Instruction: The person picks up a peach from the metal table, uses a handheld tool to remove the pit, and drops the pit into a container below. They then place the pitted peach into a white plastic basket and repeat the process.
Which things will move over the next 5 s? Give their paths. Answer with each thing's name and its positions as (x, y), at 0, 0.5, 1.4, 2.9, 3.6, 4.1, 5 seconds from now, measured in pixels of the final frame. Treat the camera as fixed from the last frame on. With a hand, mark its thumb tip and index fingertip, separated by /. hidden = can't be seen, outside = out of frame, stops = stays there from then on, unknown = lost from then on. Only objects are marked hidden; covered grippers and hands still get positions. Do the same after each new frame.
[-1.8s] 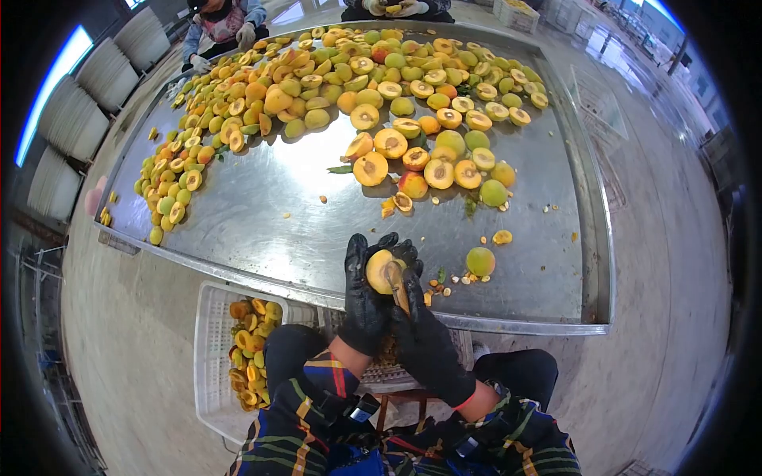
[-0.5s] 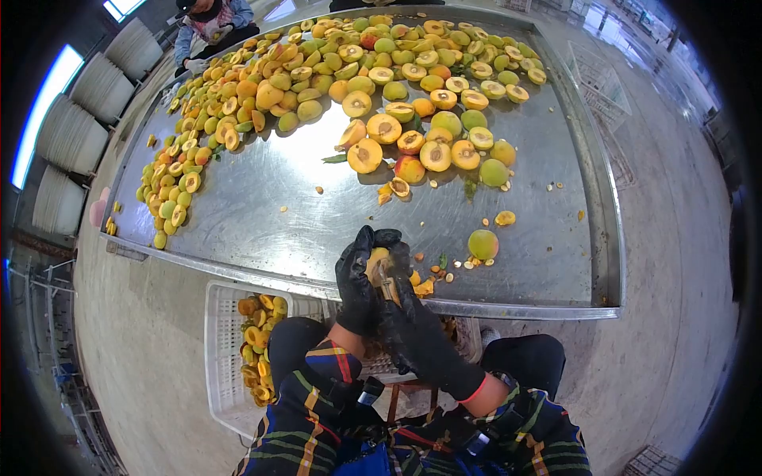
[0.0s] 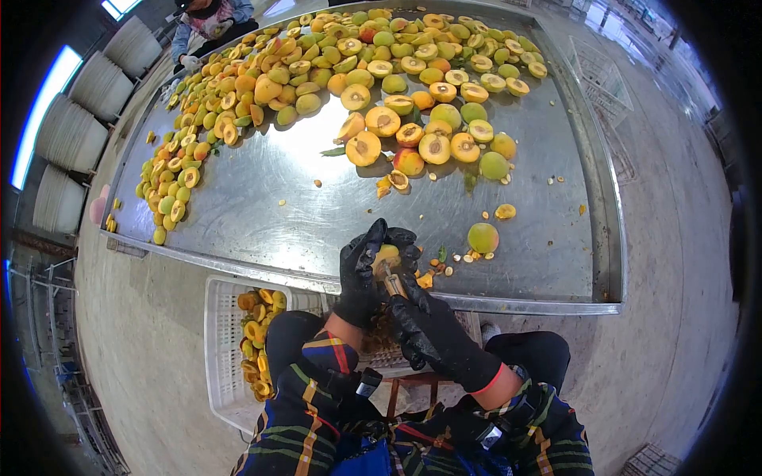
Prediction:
wooden-handled pitting tool: (394, 284) (391, 286) (393, 294) (459, 346) (585, 250) (563, 253) (437, 237)
green-skinned peach half: (482, 238) (482, 238) (482, 238) (482, 238) (492, 240) (463, 224) (383, 247)
left hand: (371, 231)/(396, 230) (367, 223)/(405, 236) (376, 232)/(411, 258) (301, 314)/(296, 291) (492, 253)/(495, 224) (469, 229)/(474, 204) (347, 218)/(391, 219)
right hand: (397, 311)/(398, 280) (393, 309)/(397, 277) (409, 323)/(397, 312) (462, 367)/(455, 328) (577, 275)/(595, 236) (554, 281)/(571, 236) (416, 260)/(445, 208)

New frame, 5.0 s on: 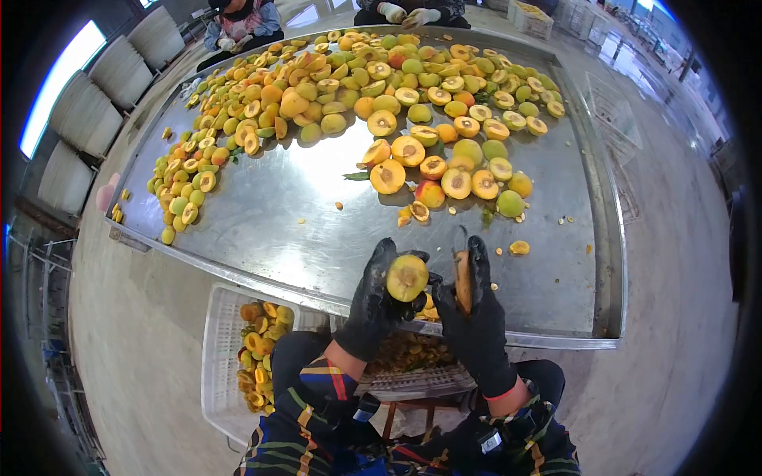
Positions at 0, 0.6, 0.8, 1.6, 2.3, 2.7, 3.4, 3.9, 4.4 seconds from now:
wooden-handled pitting tool: (462, 274) (442, 275) (425, 297) (406, 298) (401, 299) (412, 304) stops
left hand: (376, 247)/(417, 252) (383, 256)/(423, 259) (372, 249)/(417, 248) (376, 251)/(412, 245) (380, 253)/(406, 247) (395, 252)/(422, 261) (398, 253)/(421, 264) (404, 246)/(436, 265) (407, 247)/(433, 270)
right hand: (440, 294)/(471, 247) (432, 297)/(455, 255) (426, 321)/(442, 277) (404, 330)/(417, 291) (399, 332)/(409, 297) (410, 331)/(422, 291) (414, 329)/(420, 293) (418, 327)/(425, 290) (420, 328)/(409, 313)

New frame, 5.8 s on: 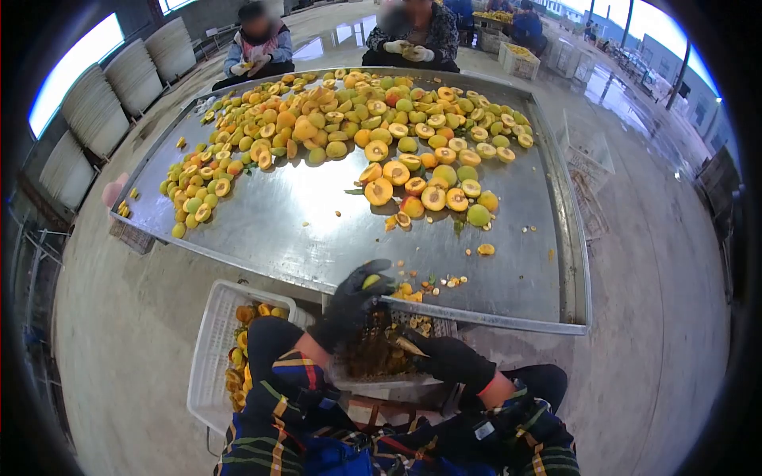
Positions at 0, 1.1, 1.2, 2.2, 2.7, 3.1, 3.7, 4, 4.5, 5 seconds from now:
wooden-handled pitting tool: (410, 346) (469, 255) (465, 255) (433, 247) (401, 269) (397, 273) (392, 274) (396, 268) (396, 277) (401, 283)
large yellow peach half: (379, 190) (383, 189) (389, 189) (390, 256) (388, 251) (387, 250) (387, 251) (390, 249) (392, 250) (397, 253)
left hand: (381, 283)/(385, 264) (387, 187)/(366, 188) (393, 190)/(374, 184) (367, 238)/(404, 235) (366, 236)/(396, 232) (362, 234)/(392, 230) (368, 239)/(384, 231) (373, 241)/(385, 231) (378, 239)/(390, 231) (393, 244)/(403, 238)
right hand: (417, 362)/(404, 334) (458, 266)/(465, 254) (455, 267)/(463, 254) (420, 263)/(436, 240) (400, 293)/(409, 264) (395, 299)/(405, 271) (388, 293)/(399, 271) (390, 288)/(404, 257) (394, 293)/(404, 264) (404, 297)/(405, 277)

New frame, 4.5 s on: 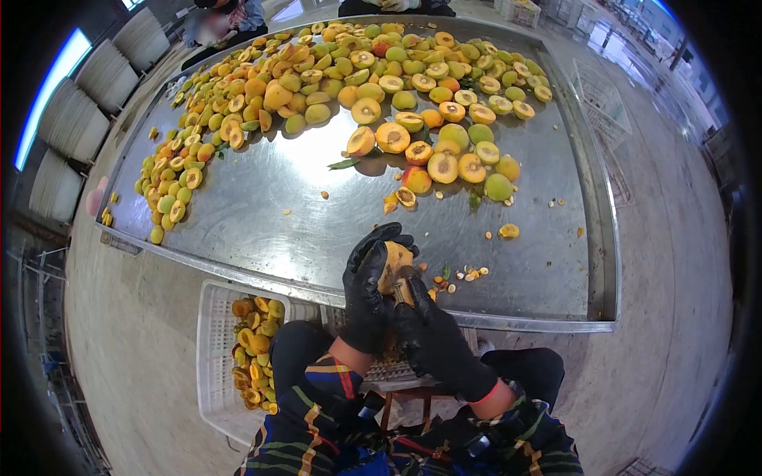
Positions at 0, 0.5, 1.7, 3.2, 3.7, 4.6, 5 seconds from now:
wooden-handled pitting tool: (404, 293) (411, 298) (411, 310) (424, 394) (425, 374) (454, 302) (461, 294)
large yellow peach half: (395, 265) (403, 269) (411, 281) (398, 355) (234, 350) hidden hidden
orange-yellow peach half: (360, 140) (360, 140) (360, 140) (360, 140) (360, 140) (375, 156) (399, 233)
left hand: (375, 249)/(391, 230) (396, 255)/(409, 238) (401, 258)/(420, 255) (387, 346)/(404, 318) (220, 337)/(225, 318) (377, 160)/(370, 142) (384, 222)/(399, 203)
right hand: (401, 315)/(412, 274) (415, 319)/(415, 287) (419, 333)/(415, 336) (430, 417)/(421, 396) (436, 398)/(430, 358) (452, 330)/(457, 281) (452, 327)/(467, 278)

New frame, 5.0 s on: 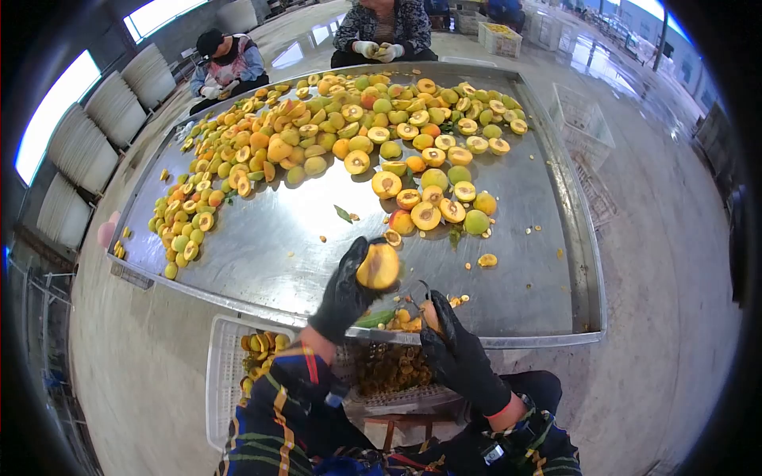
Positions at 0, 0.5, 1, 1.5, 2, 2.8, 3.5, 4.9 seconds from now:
wooden-handled pitting tool: (430, 313) (401, 321) (391, 321) (382, 323) (386, 324) (396, 328) (394, 331) (402, 338)
orange-yellow peach half: (379, 267) (384, 305) (380, 303) (373, 302) (378, 302) (391, 304) (393, 304) (404, 316)
left hand: (366, 258)/(379, 243) (356, 284)/(393, 273) (355, 283)/(382, 270) (351, 288)/(368, 272) (358, 286)/(375, 273) (369, 287)/(393, 280) (376, 287)/(390, 283) (385, 288)/(411, 297)
right hand: (424, 340)/(435, 299) (400, 351)/(412, 313) (393, 352)/(402, 312) (378, 351)/(393, 309) (388, 347)/(394, 310) (397, 343)/(395, 325) (393, 348)/(392, 339) (415, 361)/(408, 359)

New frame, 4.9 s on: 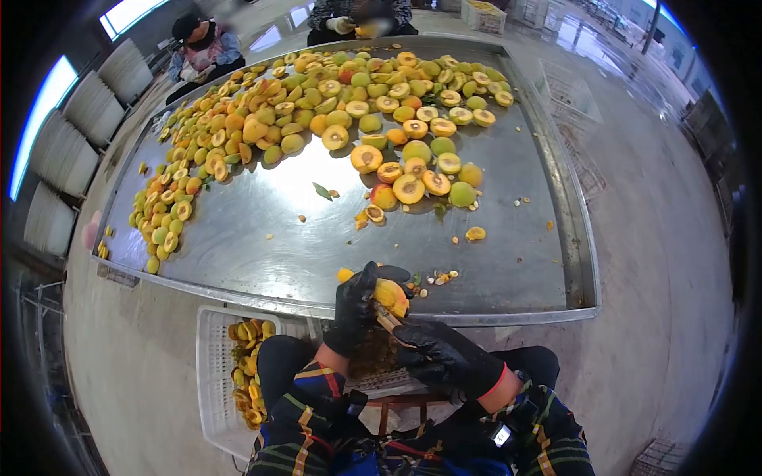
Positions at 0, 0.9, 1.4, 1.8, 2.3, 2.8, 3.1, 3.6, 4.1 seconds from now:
wooden-handled pitting tool: (388, 320) (388, 366) (396, 371) (410, 312) (435, 295) (424, 283) (392, 269) (370, 293) (364, 297)
orange-yellow peach half: (389, 296) (363, 313) (221, 368) hidden hidden hidden hidden hidden hidden
round yellow peach half: (408, 188) (408, 188) (408, 188) (408, 188) (398, 174) (393, 288) (365, 283) (359, 279) (357, 282)
left hand: (367, 267)/(396, 275) (340, 281)/(374, 284) (210, 347)/(205, 341) (399, 199)/(389, 173) (413, 207)/(410, 180) (373, 276)/(393, 259) (337, 265)/(376, 255) (329, 261)/(369, 249) (333, 266)/(362, 254)
right hand: (404, 344)/(396, 342) (406, 380)/(389, 368) (417, 383)/(396, 358) (425, 340)/(421, 304) (437, 322)/(451, 276) (408, 303)/(425, 264) (387, 289)/(406, 250) (375, 321)/(376, 287) (368, 324)/(371, 295)

